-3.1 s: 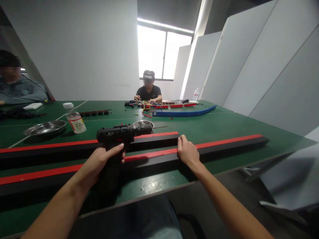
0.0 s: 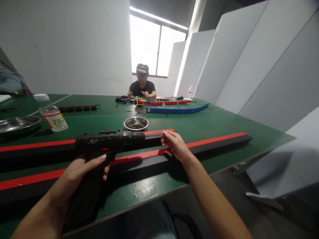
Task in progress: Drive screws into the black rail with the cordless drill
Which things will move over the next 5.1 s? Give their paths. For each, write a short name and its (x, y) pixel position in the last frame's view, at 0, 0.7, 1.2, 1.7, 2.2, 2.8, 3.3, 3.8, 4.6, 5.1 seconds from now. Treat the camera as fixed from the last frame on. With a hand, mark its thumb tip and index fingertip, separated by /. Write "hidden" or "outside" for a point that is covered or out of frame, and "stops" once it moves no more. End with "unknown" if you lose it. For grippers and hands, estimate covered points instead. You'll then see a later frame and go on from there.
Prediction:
black cordless drill: (100, 150) (100, 150) (100, 150) (100, 151) (100, 151) (100, 151) (87, 139) (129, 119) (143, 114) (143, 113)
small screw: (163, 134) (162, 135) (162, 135) (162, 135) (162, 136) (162, 136) (150, 148) (156, 156) (153, 156) (153, 157)
left hand: (110, 158)/(109, 162) (113, 158)/(111, 157) (111, 158)/(111, 158) (110, 157)/(110, 160) (110, 157)/(110, 160) (110, 159)/(111, 159) (88, 160)/(94, 139) (114, 122)/(124, 107) (142, 121)/(127, 112) (138, 118)/(125, 116)

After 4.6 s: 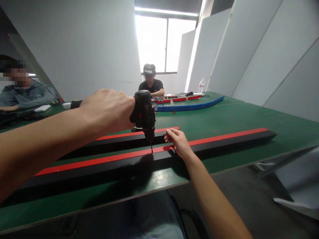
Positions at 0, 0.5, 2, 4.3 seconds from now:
black cordless drill: (142, 114) (142, 114) (120, 131) (105, 140)
long black rail with red strip: (139, 159) (139, 159) (137, 160) (121, 160)
left hand: (141, 121)/(128, 114) (137, 119)/(127, 117) (118, 145)/(108, 144) (111, 142)/(113, 144)
right hand: (167, 130)/(165, 135) (161, 133)/(162, 140) (205, 131)/(204, 136) (138, 125)/(139, 124)

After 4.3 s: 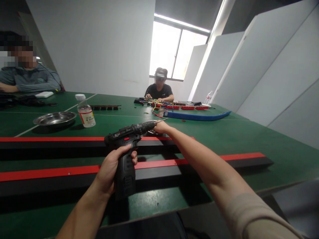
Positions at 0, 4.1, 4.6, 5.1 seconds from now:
black cordless drill: (125, 143) hidden (170, 120) (130, 140)
right hand: (150, 128)/(151, 128) (191, 139)/(189, 147) (194, 137)/(192, 145) (224, 150)/(222, 154)

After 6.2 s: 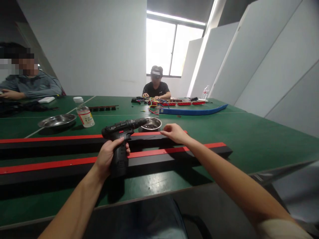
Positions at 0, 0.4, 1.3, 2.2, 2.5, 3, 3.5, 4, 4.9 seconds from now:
black cordless drill: (119, 135) (117, 135) (117, 135) (126, 140) (127, 141) (127, 141) (127, 143) (124, 132) hidden
small screw: hidden hidden hidden (177, 134) (176, 134) (175, 134) (175, 137) (168, 139) hidden
left hand: (127, 139)/(127, 143) (125, 138)/(126, 144) (125, 139)/(126, 145) (133, 149)/(130, 152) (132, 150)/(130, 152) (132, 151)/(130, 151) (134, 153)/(131, 155) (129, 145)/(125, 142) unknown
right hand: (161, 132)/(163, 134) (149, 122)/(153, 124) unknown

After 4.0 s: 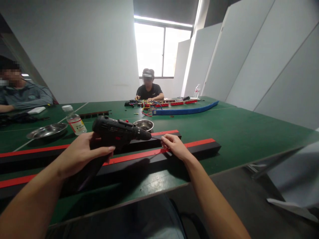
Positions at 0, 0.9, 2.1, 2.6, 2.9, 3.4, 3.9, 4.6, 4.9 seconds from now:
black cordless drill: (111, 137) hidden (152, 118) (147, 117) (129, 133) (99, 159) (75, 161) (95, 147) (110, 136)
long black rail with red strip: (126, 164) (126, 164) (126, 164) (126, 164) (130, 163) (120, 165) (109, 167) (110, 163) (81, 168)
small screw: (161, 139) hidden (153, 155) (153, 154) (153, 154) hidden hidden hidden hidden
right hand: (161, 137)/(164, 145) (164, 136)/(165, 142) (164, 136)/(164, 141) (170, 131)/(169, 137) (191, 132)/(192, 135) (194, 133)/(193, 136) (187, 134)/(187, 137) (171, 138)/(172, 139) (161, 125)/(163, 126)

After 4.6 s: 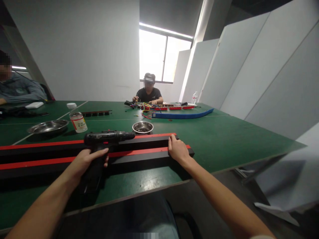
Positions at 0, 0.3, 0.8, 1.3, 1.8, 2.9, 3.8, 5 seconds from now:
black cordless drill: (102, 143) (116, 134) (109, 136) (109, 137) (112, 138) (119, 142) (119, 143) (118, 139)
long black rail with red strip: (112, 161) (85, 164) stops
small screw: hidden hidden hidden hidden (147, 130) (165, 137) (165, 139) (165, 140)
left hand: (111, 150)/(108, 156) (123, 140)/(123, 144) (116, 140)/(117, 145) (116, 140)/(118, 144) (118, 142)/(119, 148) (124, 151)/(123, 150) (126, 152)/(124, 152) (123, 149)/(118, 150)
right hand: (170, 140)/(170, 141) (161, 127)/(162, 129) (140, 128)/(142, 128) (139, 130)/(139, 129) (146, 130)/(147, 132) (165, 136)/(165, 143) stops

